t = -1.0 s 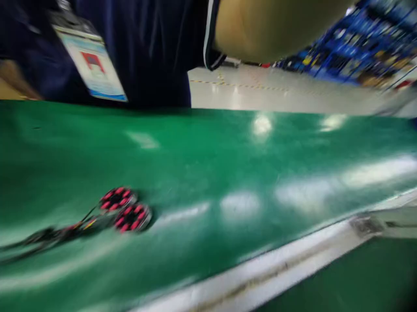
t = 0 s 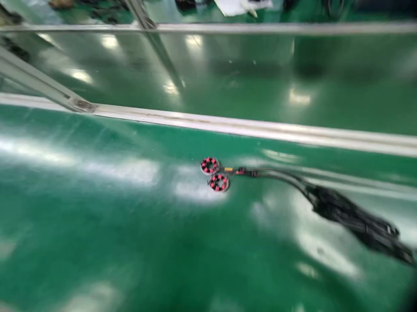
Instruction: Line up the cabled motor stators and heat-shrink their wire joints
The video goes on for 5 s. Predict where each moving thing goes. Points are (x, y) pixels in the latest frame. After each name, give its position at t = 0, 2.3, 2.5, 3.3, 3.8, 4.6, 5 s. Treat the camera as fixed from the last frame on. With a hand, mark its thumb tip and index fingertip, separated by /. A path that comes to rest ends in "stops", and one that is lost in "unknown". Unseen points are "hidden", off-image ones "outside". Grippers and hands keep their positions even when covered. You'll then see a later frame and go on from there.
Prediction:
pair of red stators with black cables: (306, 191) (306, 191) (306, 191) (306, 191) (334, 204) (378, 267) (363, 265)

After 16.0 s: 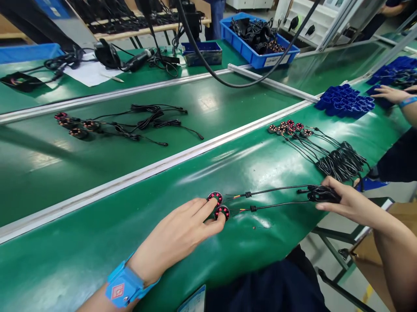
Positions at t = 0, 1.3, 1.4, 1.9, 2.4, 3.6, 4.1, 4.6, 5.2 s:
pair of red stators with black cables: (280, 191) (311, 160) (316, 167) stops
pair of wound stators with black cables: (117, 126) (117, 126) (117, 126) (117, 126) (166, 114) (188, 118) (195, 115) (200, 115) (206, 114)
left hand: (203, 217)/(221, 216) (265, 148)/(273, 137) (246, 138)/(249, 127) (192, 107)/(186, 99) (189, 118)/(186, 113) (197, 129)/(209, 118) (178, 110)/(157, 91) unknown
right hand: (316, 201)/(323, 195) (334, 176)/(344, 168) (317, 195)/(321, 182) (286, 208)/(287, 196) (284, 204)/(282, 197) (214, 123)/(216, 128) (214, 157)/(210, 151) (213, 181)/(209, 170) (210, 184)/(208, 171)

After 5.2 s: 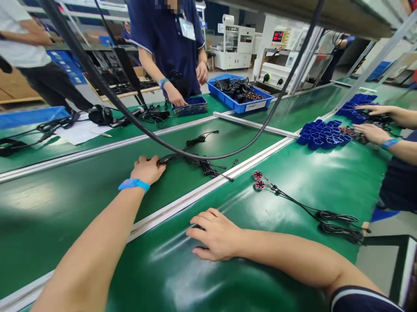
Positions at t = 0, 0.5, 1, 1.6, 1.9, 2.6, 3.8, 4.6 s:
pair of wound stators with black cables: (192, 159) (157, 223) (180, 190) (217, 204) (223, 255) (225, 255) (244, 244) (251, 234)
copper stator with black cable: hidden (158, 227) (180, 194) (216, 207) (226, 266) (229, 262) (252, 261) (257, 259)
copper stator with black cable: hidden (161, 228) (183, 196) (216, 209) (227, 271) (233, 263) (255, 265) (259, 264)
left hand: (164, 164)/(159, 162) (122, 295)/(117, 282) (192, 200)/(182, 182) (222, 214)/(218, 200) (225, 259)/(221, 216) (171, 295)/(165, 256) (181, 269)/(185, 257) (200, 286)/(207, 267)
right hand: (192, 254)/(189, 234) (194, 252)/(188, 231) (204, 281)/(198, 250) (238, 310)/(238, 269) (254, 292)/(250, 255) (263, 261)/(249, 238) (284, 250)/(279, 246) (286, 282)/(286, 265)

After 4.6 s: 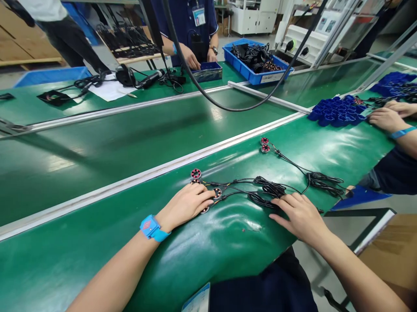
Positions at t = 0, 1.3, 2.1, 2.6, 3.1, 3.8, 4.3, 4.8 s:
pair of wound stators with black cables: (251, 181) (246, 167) stops
copper stator with black cable: (253, 196) (256, 192) (253, 195) (252, 185) stops
copper stator with black cable: (254, 199) (259, 196) (257, 197) (255, 194) (258, 201) (249, 203) (248, 206) (242, 206)
left hand: (212, 201)/(216, 196) (200, 192)/(201, 189) (200, 206)/(198, 197) (201, 203)/(199, 197) (206, 215)/(202, 211) (201, 219)/(203, 208) (210, 224)/(209, 217) (202, 214)/(199, 206)
right hand: (273, 210)/(275, 203) (280, 181)/(282, 176) (287, 201)/(289, 202) (288, 192)/(288, 189) (291, 198)/(288, 195) (210, 209)/(209, 212) (217, 206)/(215, 213) (243, 197)/(232, 185)

